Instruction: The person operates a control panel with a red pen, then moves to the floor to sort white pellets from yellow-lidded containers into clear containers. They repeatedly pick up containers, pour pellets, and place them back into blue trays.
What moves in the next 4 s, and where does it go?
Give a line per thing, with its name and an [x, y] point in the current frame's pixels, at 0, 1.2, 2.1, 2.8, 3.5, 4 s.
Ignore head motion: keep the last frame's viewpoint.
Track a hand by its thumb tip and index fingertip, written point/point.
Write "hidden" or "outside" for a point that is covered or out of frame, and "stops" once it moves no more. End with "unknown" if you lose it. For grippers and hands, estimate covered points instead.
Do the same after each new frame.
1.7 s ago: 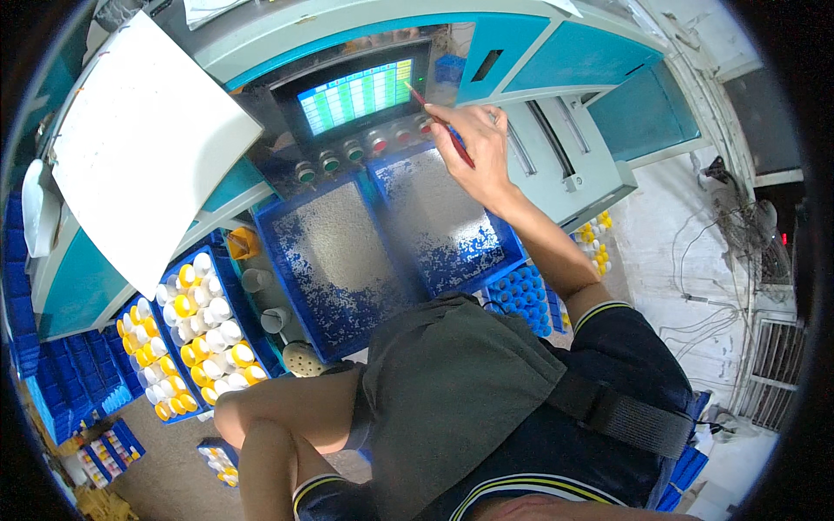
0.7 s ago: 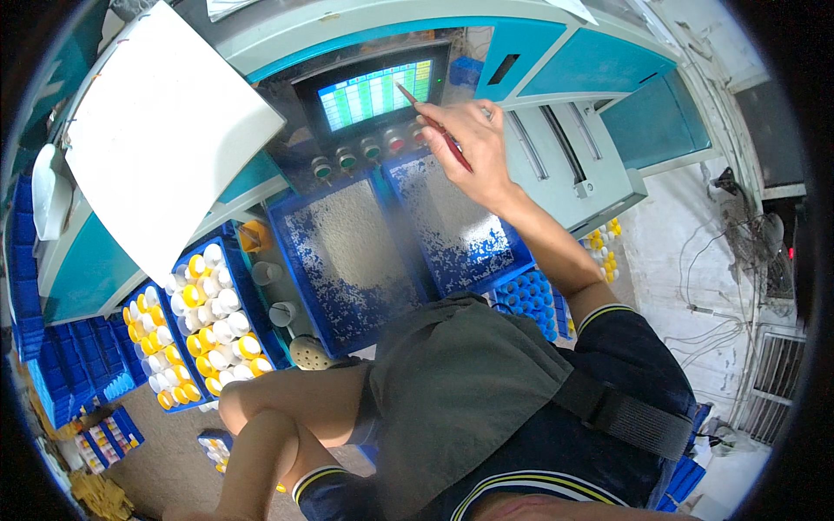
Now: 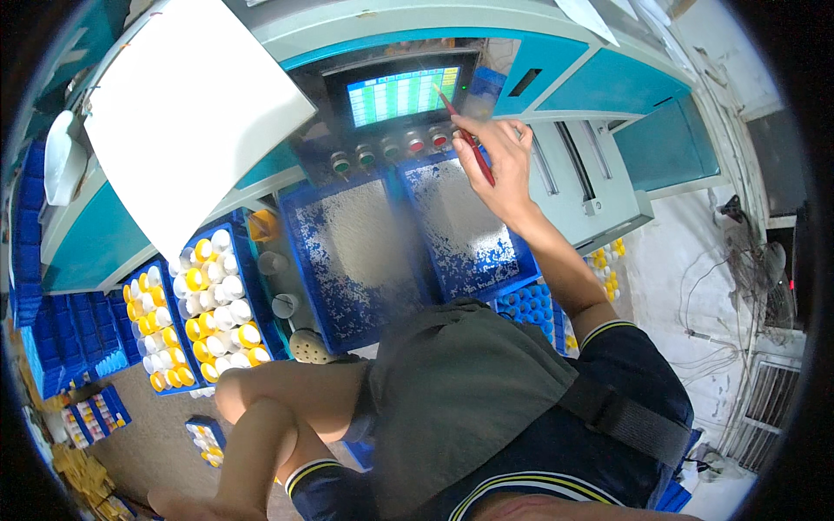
red pen: [468, 138] [455, 140] [442, 139] [405, 145] [461, 139] [442, 143]
right hand: [458, 142]/[457, 121] [445, 149]/[446, 123] [436, 150]/[434, 125] [401, 161]/[397, 135] [450, 146]/[450, 122] [433, 151]/[432, 126]

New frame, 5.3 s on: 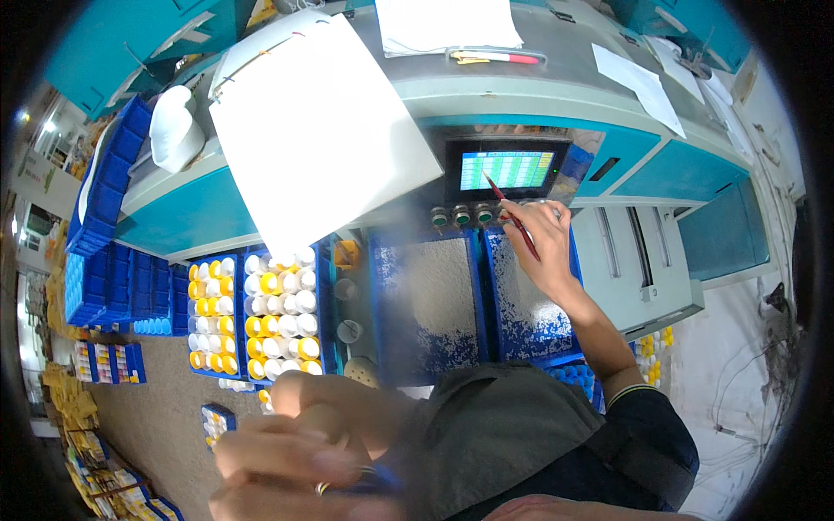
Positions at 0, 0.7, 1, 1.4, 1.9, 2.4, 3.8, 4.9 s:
red pen: [513, 218] [515, 218] [514, 218] [522, 219] [546, 221] [545, 221] [547, 221] [514, 219]
left hand: outside outside/[507, 483] outside/[505, 488] outside/[519, 482] outside/[537, 485] outside/[536, 492] outside/[537, 488] outside/[556, 473]
right hand: [511, 227]/[508, 203] [509, 228]/[509, 205] [510, 227]/[510, 205] [516, 228]/[515, 204] [538, 227]/[540, 206] [536, 225]/[539, 205] [538, 225]/[542, 204] [507, 229]/[508, 206]

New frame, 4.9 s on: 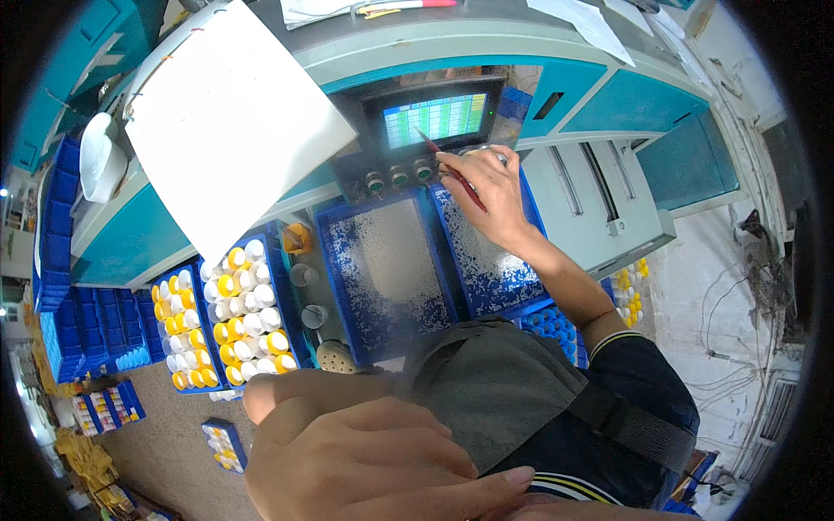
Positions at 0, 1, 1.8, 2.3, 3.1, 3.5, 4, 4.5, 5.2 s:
red pen: [452, 171] [471, 173] [442, 180] [479, 173] [453, 179] [437, 182] [435, 184] [440, 184] [447, 182]
left hand: outside/[520, 471] outside/[515, 479] outside/[499, 486] outside/[512, 473] outside/[509, 474] outside/[513, 474] outside/[507, 474] outside/[528, 474] outside/[505, 483]
right hand: [447, 183]/[443, 158] [464, 181]/[462, 159] [441, 192]/[436, 168] [473, 182]/[472, 161] [448, 190]/[443, 168] [433, 194]/[430, 172] [433, 197]/[429, 175] [436, 196]/[433, 175] [443, 194]/[440, 173]

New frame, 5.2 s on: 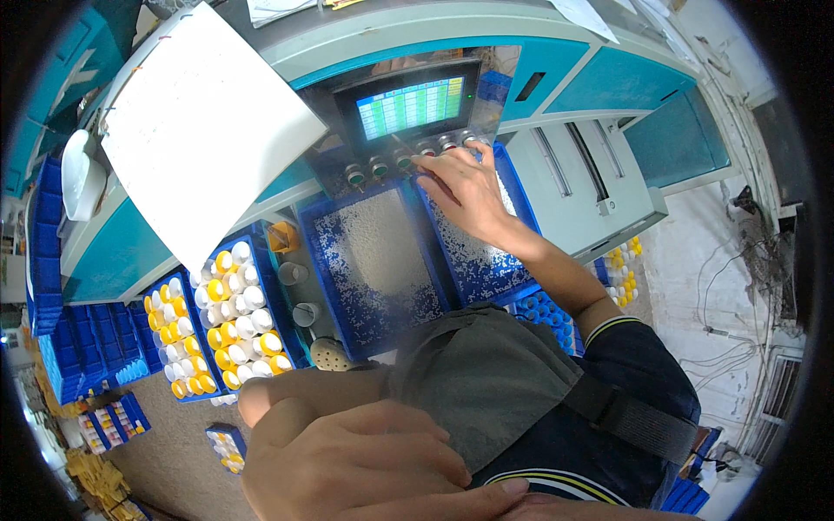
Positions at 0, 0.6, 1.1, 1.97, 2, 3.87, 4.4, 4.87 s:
red pen: [427, 171] [431, 169] [449, 163] [461, 161] [461, 161] hidden hidden hidden
left hand: outside/[495, 488] outside/[502, 492] outside/[494, 486] outside/[511, 485] outside/[512, 487] [262, 407]/[257, 399] [310, 448]/[315, 434] [339, 468]/[345, 458]
right hand: [424, 182]/[420, 161] [428, 180]/[423, 160] [444, 175]/[441, 154] [455, 171]/[454, 152] [455, 171]/[454, 152] unknown

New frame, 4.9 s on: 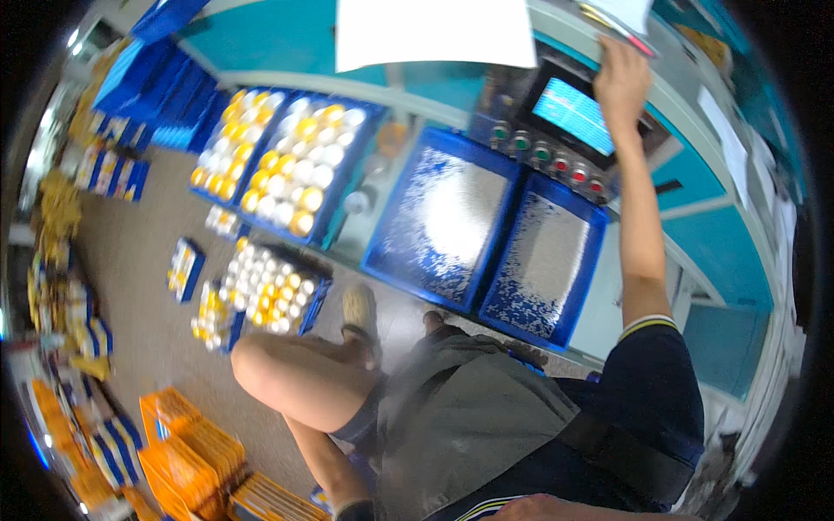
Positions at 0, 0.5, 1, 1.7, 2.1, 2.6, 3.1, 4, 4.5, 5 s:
left hand: [266, 342]/[279, 339] [345, 381]/[352, 386] [299, 335]/[301, 341] [222, 163]/[221, 163] [218, 162]/[220, 163] [213, 183]/[217, 176] [214, 212]/[219, 209] [231, 185]/[235, 182] [249, 185]/[251, 186] [266, 193]/[266, 191]
right hand: [608, 56]/[599, 34] [612, 61]/[597, 36] [626, 78]/[616, 44] [377, 258]/[378, 245] [320, 230]/[321, 216] [243, 180]/[246, 177] [235, 168]/[237, 168] [226, 178]/[228, 178] [241, 197]/[243, 192] [303, 191]/[311, 177]

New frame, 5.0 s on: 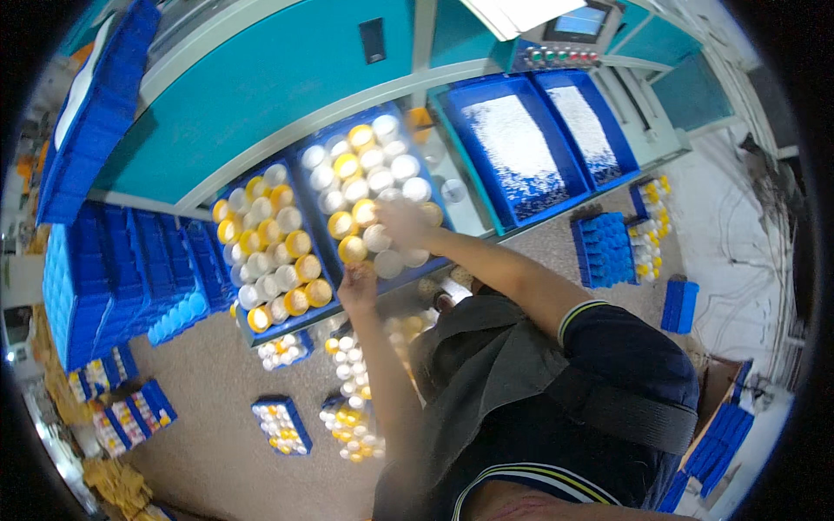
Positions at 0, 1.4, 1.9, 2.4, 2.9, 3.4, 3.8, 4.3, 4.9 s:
left hand: [342, 268]/[344, 265] [351, 245]/[352, 241] [362, 268]/[369, 266] [365, 258]/[371, 252] [340, 149]/[351, 138] [377, 138]/[382, 140] [464, 313]/[463, 317] [485, 388]/[481, 384] [532, 401]/[534, 399]
right hand: [382, 231]/[377, 213] [378, 231]/[375, 231] [406, 239]/[405, 238] [397, 232]/[395, 232] [424, 156]/[415, 150] [443, 153]/[431, 150] [426, 211]/[418, 211] [433, 351]/[423, 351] [443, 407]/[422, 409]

